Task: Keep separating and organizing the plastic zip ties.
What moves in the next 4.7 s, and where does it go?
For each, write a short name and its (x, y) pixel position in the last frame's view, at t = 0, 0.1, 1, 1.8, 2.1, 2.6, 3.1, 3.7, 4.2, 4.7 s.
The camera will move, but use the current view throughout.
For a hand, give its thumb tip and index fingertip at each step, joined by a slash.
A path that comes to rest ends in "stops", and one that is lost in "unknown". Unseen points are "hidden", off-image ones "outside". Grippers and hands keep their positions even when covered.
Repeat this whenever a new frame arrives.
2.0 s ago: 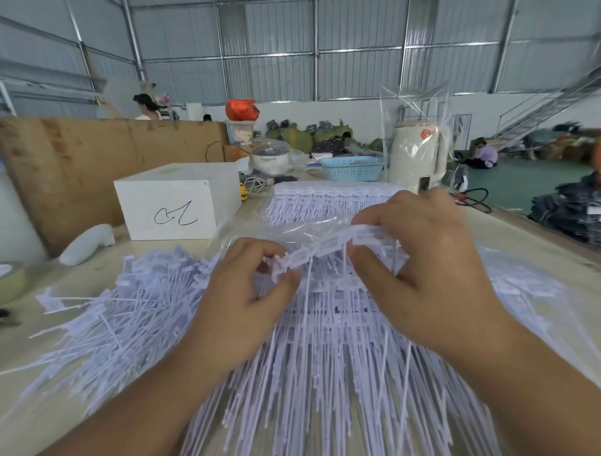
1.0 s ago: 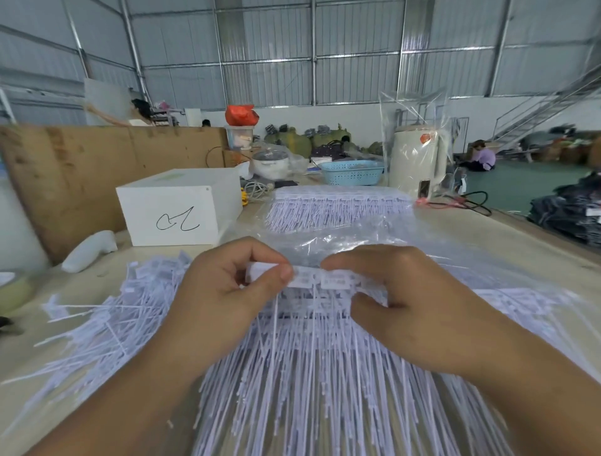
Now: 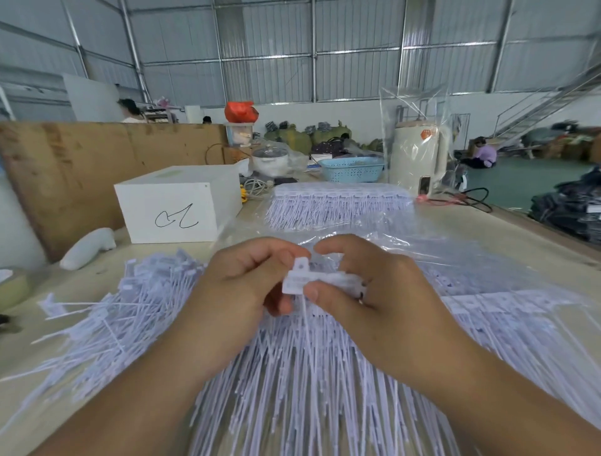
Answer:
strip of white zip ties: (317, 283) (315, 283) (313, 271) (305, 285) (308, 305) (318, 329) (308, 316) (307, 291) (304, 302) (260, 299)
left hand: (295, 259)/(312, 266) (305, 263)/(315, 268) (295, 258)/(311, 261) (291, 257)/(311, 263) (300, 265)/(320, 270) (318, 289)/(328, 279) (311, 265)/(328, 274) (354, 306)/(337, 297) (330, 294)/(312, 298) (274, 254)/(269, 260)
right hand: (310, 286)/(309, 254) (310, 285)/(312, 245) (325, 258)/(336, 262) (320, 278)/(315, 264) (311, 285)/(312, 266) (312, 276)/(316, 276) (328, 253)/(323, 240) (339, 241)/(336, 257) (305, 320)/(315, 320) (315, 248)/(344, 268)

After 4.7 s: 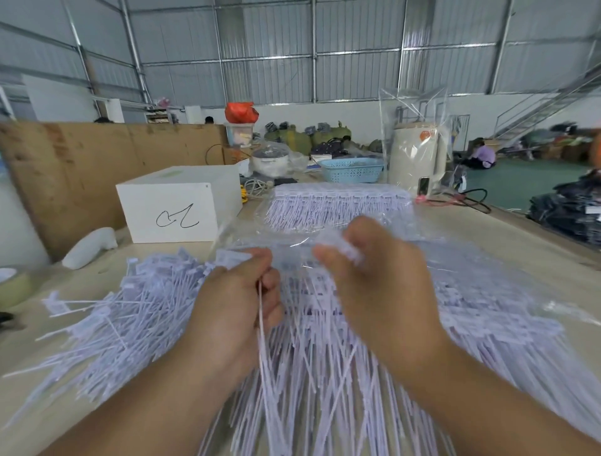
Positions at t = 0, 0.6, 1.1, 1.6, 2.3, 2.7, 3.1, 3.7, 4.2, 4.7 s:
strip of white zip ties: (261, 296) (302, 295) (296, 280) (297, 283) (298, 287) (300, 290) (304, 288) (298, 283) (293, 279) (289, 277)
left hand: (275, 253)/(269, 258) (327, 273)/(321, 288) (311, 256)/(305, 274) (337, 266)/(339, 293) (319, 277)/(310, 285) (323, 270)/(331, 283) (330, 290)/(323, 289) (310, 262)/(307, 270) (313, 259)/(308, 269) (296, 255)/(296, 268)
right hand: (314, 247)/(343, 266) (303, 298)/(295, 243) (298, 282)/(319, 304) (294, 298)/(299, 232) (302, 298)/(310, 310) (293, 301)/(291, 235) (290, 308)/(290, 241) (305, 285)/(347, 303) (310, 280)/(312, 245) (307, 282)/(336, 278)

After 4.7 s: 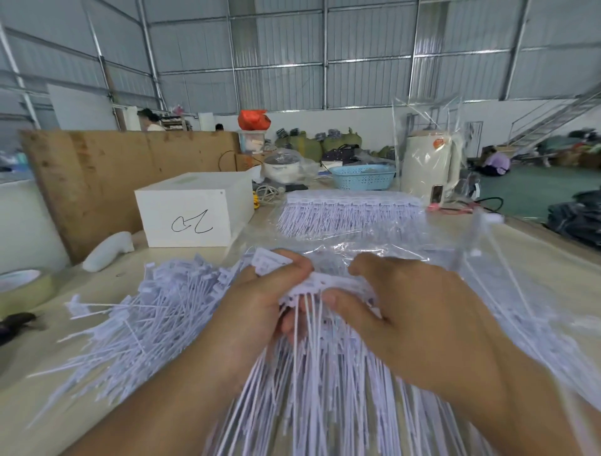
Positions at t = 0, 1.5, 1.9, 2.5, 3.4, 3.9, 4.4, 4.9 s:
strip of white zip ties: (306, 286) (277, 263) (297, 280) (303, 271) (301, 283) (297, 265) (327, 293) (300, 280)
left hand: (313, 264)/(313, 277) (273, 235)/(269, 243) (307, 259)/(301, 263) (309, 249)/(312, 243) (341, 281)/(324, 280) (311, 243)/(301, 245) (366, 292)/(351, 282) (333, 278)/(316, 264)
right hand: (326, 292)/(353, 288) (357, 260)/(352, 230) (328, 289)/(354, 315) (325, 267)/(333, 295) (319, 289)/(315, 278) (365, 232)/(381, 267) (317, 328)/(319, 242) (331, 287)/(364, 324)

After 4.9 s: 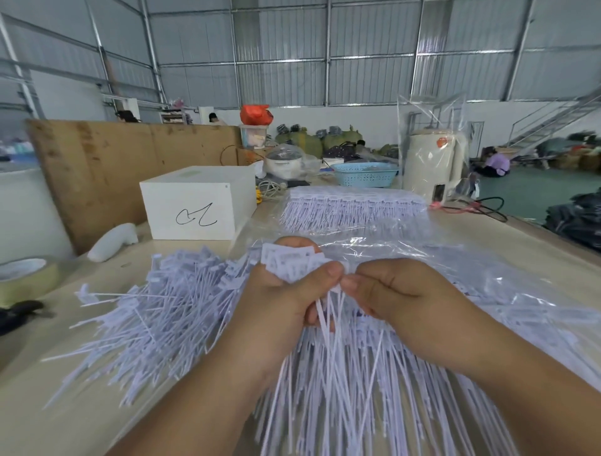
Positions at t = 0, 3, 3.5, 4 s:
strip of white zip ties: (312, 271) (366, 267) (370, 296) (363, 309)
left hand: (345, 270)/(328, 256) (374, 319)/(373, 257) (377, 324)/(375, 276) (376, 333)/(373, 289)
right hand: (343, 278)/(373, 315) (357, 246)/(352, 255) (381, 246)/(381, 248) (354, 251)/(346, 274)

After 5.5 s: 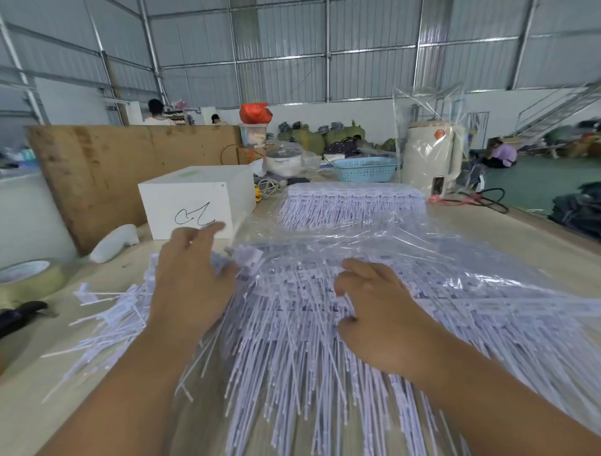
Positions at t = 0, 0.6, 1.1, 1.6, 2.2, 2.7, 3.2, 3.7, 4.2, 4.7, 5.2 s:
strip of white zip ties: hidden hidden (332, 277) (337, 254) (332, 262) (340, 257) (339, 257) (323, 269) (326, 273) (329, 282) (336, 284)
left hand: (234, 267)/(219, 236) (279, 283)/(279, 263) (300, 287)/(298, 266) (319, 267)/(315, 255) (306, 261)/(309, 255) (305, 265)/(301, 271) (312, 280)/(307, 280) (316, 266)/(321, 269) (305, 254)/(315, 288) (316, 254)/(337, 288) (325, 266)/(325, 278)
right hand: (338, 311)/(330, 286) (332, 297)/(321, 258) (336, 285)/(334, 249) (367, 254)/(359, 254) (335, 275)/(360, 279) (363, 232)/(393, 257) (358, 235)/(367, 242) (324, 283)/(320, 253) (310, 280)/(330, 282) (310, 292)/(310, 259) (316, 301)/(318, 269)

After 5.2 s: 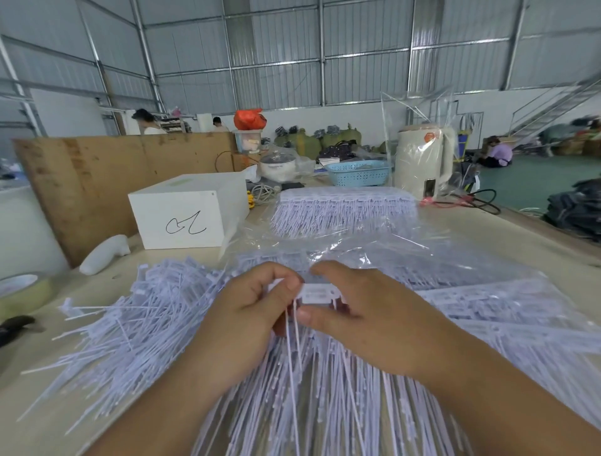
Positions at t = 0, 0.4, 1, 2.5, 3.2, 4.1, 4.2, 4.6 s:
strip of white zip ties: (316, 293) (325, 251) (283, 286) (326, 266) (323, 284) (330, 281) (319, 280) (324, 275)
left hand: (304, 276)/(305, 288) (321, 236)/(331, 246) (273, 238)/(280, 243) (315, 247)/(331, 257) (324, 260)/(333, 274) (332, 259)/(331, 278) (352, 276)/(342, 291) (328, 271)/(335, 274)
right hand: (295, 312)/(299, 278) (326, 253)/(339, 278) (342, 228)/(352, 273) (309, 270)/(311, 246) (330, 284)/(364, 302) (311, 290)/(310, 219) (314, 299)/(308, 215) (314, 297)/(347, 297)

